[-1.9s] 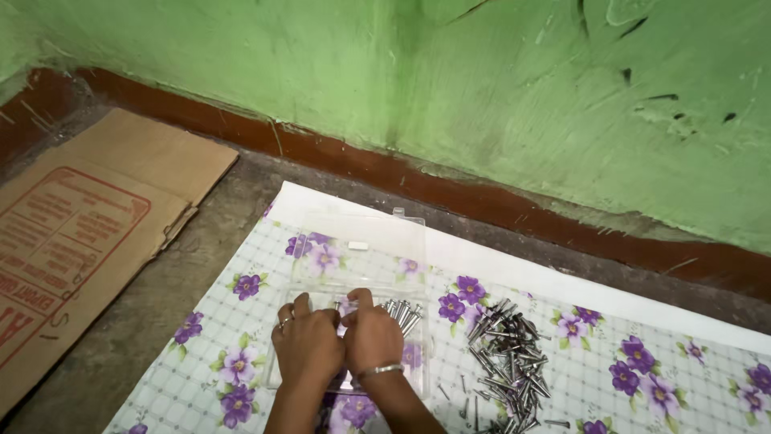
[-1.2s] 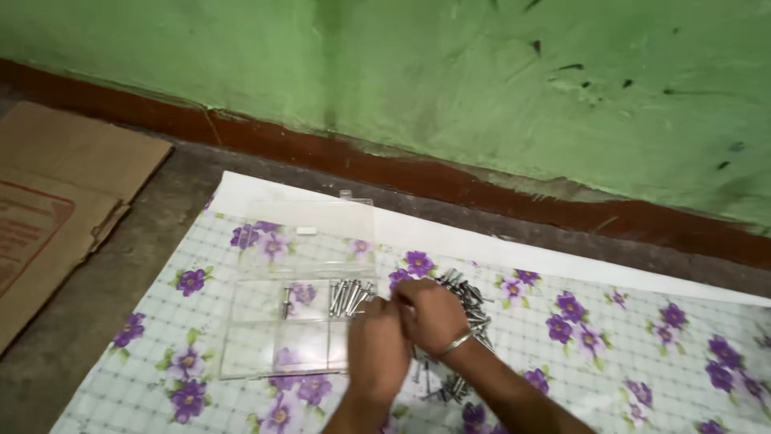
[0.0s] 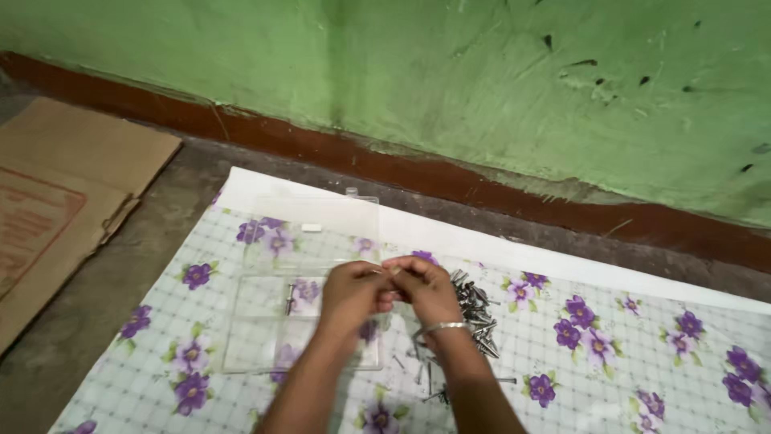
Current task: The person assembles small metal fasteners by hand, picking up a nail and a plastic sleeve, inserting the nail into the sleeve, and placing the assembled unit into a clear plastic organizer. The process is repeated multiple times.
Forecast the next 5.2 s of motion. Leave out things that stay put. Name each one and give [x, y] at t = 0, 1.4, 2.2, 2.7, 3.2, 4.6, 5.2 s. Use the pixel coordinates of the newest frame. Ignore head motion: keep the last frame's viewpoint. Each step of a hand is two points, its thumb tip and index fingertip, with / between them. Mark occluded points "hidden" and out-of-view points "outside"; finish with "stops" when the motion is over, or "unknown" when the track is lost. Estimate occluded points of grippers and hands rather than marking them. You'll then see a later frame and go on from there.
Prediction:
metal bolt fastener: [387, 272] [340, 274] [344, 279] [340, 278] [338, 280] [345, 283] [347, 287]
left hand: [388, 272]/[391, 280] [327, 267]/[330, 272] [333, 272]/[332, 277] [330, 269]/[331, 275] [331, 270]/[330, 281] [337, 271]/[335, 279] [332, 264]/[328, 283]
right hand: [395, 272]/[387, 268] [348, 279]/[339, 272] [352, 275]/[343, 278] [348, 284]/[348, 284] [341, 285]/[347, 283] [353, 275]/[345, 301] [339, 291]/[344, 276]

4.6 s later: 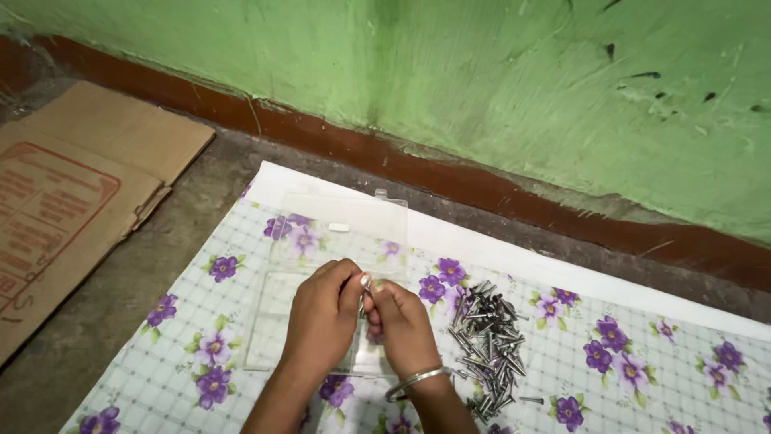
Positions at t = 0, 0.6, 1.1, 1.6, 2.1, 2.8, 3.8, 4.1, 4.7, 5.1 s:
metal bolt fastener: [367, 288] [370, 293] [367, 284] [367, 283] [367, 282] [368, 284] [363, 282] [361, 284] [350, 267] [326, 292]
left hand: [360, 276]/[358, 284] [356, 268]/[350, 287] [360, 274]/[355, 283] [358, 271]/[355, 280] [359, 275]/[355, 281] [359, 275]/[359, 279] [355, 275]/[356, 273] [353, 277]/[363, 267] [331, 273]/[333, 252] [323, 300]/[313, 267]
right hand: [376, 280]/[366, 307] [362, 297]/[367, 281] [376, 279]/[364, 291] [377, 280]/[373, 284] [375, 282]/[373, 283] [380, 280]/[367, 303] [369, 291]/[366, 289] [369, 291]/[358, 292] [352, 279]/[354, 249] [328, 288]/[323, 281]

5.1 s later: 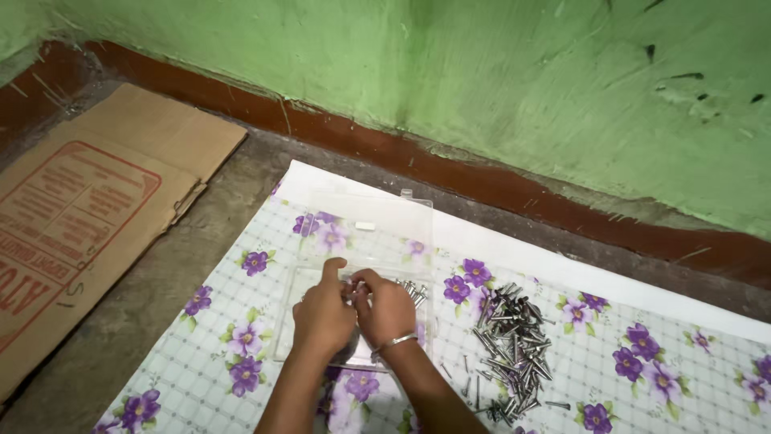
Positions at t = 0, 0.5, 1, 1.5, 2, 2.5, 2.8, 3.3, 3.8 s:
metal bolt fastener: hidden hidden hidden hidden hidden hidden [462, 307] [404, 292] [406, 286]
left hand: [352, 297]/[342, 264] [354, 305]/[339, 269] [357, 308]/[342, 270] [422, 318]/[425, 301] [495, 317]/[501, 307] [487, 326]/[496, 313] [448, 323]/[456, 320] [394, 303]/[405, 299] [395, 301]/[405, 298]
right hand: [357, 285]/[352, 278] [354, 306]/[354, 280] [358, 306]/[359, 276] [428, 309]/[422, 289] [527, 319]/[519, 304] [507, 315]/[509, 305] [464, 310]/[458, 298] [411, 304]/[408, 291] [412, 302]/[405, 282]

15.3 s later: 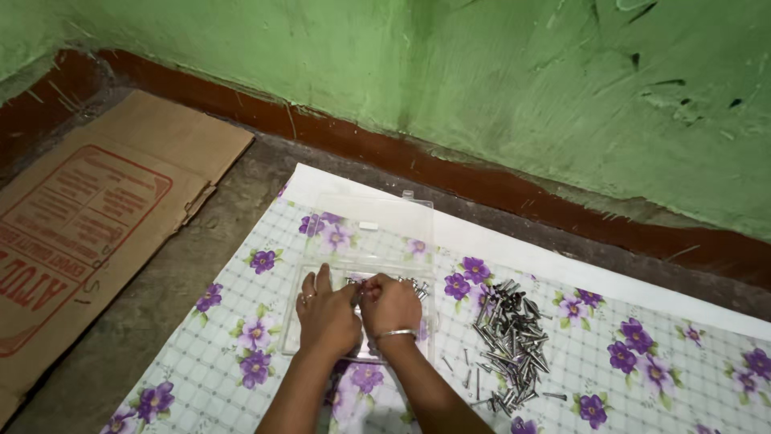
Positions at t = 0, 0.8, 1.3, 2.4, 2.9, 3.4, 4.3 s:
metal bolt fastener: hidden hidden hidden hidden [479, 321] [403, 282] [417, 273]
left hand: [350, 310]/[357, 290] [355, 311]/[354, 295] [355, 309]/[352, 301] [479, 327]/[482, 325] [460, 317]/[467, 314] [393, 284]/[397, 270] [422, 281]/[421, 273]
right hand: [370, 292]/[368, 290] [370, 300]/[367, 289] [364, 301]/[356, 296] [499, 341]/[505, 339] [467, 325]/[491, 330] [416, 294]/[415, 282] [424, 289]/[416, 278]

